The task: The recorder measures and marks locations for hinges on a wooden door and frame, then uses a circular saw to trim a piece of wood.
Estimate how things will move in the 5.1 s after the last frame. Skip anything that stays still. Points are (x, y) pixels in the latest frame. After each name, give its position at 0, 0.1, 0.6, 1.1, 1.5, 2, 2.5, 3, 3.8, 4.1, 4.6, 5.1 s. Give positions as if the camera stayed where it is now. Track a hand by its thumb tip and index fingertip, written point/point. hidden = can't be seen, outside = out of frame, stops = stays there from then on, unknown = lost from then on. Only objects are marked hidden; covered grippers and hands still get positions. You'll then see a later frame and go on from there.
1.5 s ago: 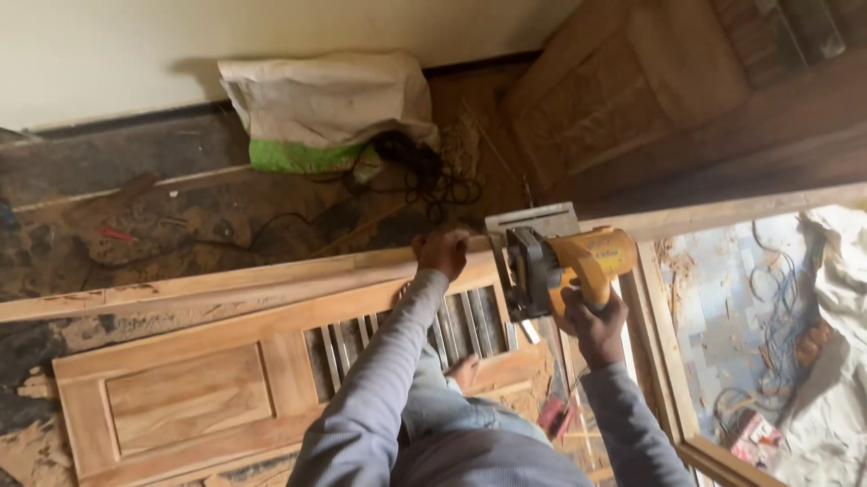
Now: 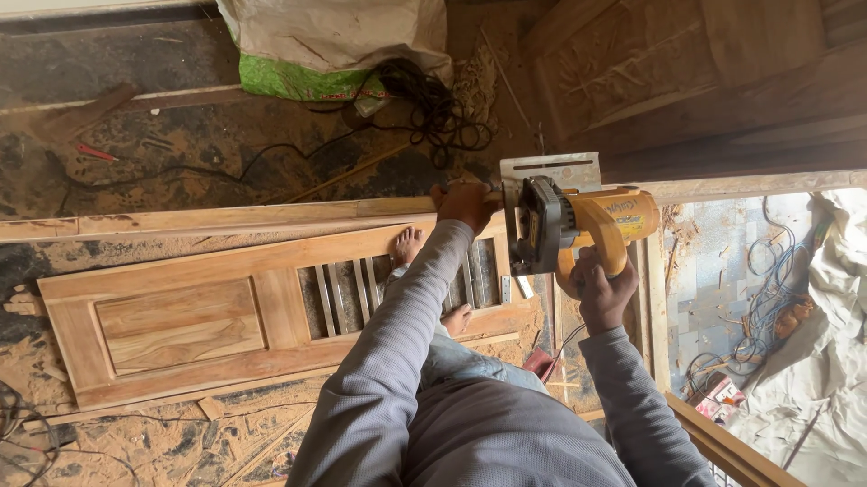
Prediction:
yellow circular saw: (580, 226) (579, 226) (577, 219) (575, 212) (592, 229) (582, 226) (579, 213) (592, 230) (597, 230) (596, 220) (603, 230) (597, 212)
left hand: (505, 200)/(488, 210) (502, 202)/(488, 209) (501, 203)/(489, 204) (501, 203)/(490, 206) (504, 207)/(487, 205) (502, 205)/(488, 204) (507, 205)/(489, 207) (514, 207)/(488, 199) (518, 208)/(489, 200) stops
right hand: (590, 254)/(585, 254) (588, 251)/(584, 254) (586, 242)/(580, 247) (583, 233)/(578, 240) (605, 262)/(595, 260) (587, 251)/(585, 259) (589, 238)/(585, 244) (598, 256)/(597, 261) (607, 259)/(601, 261) (602, 244)/(599, 252) (610, 254)/(607, 263) (607, 232)/(603, 241)

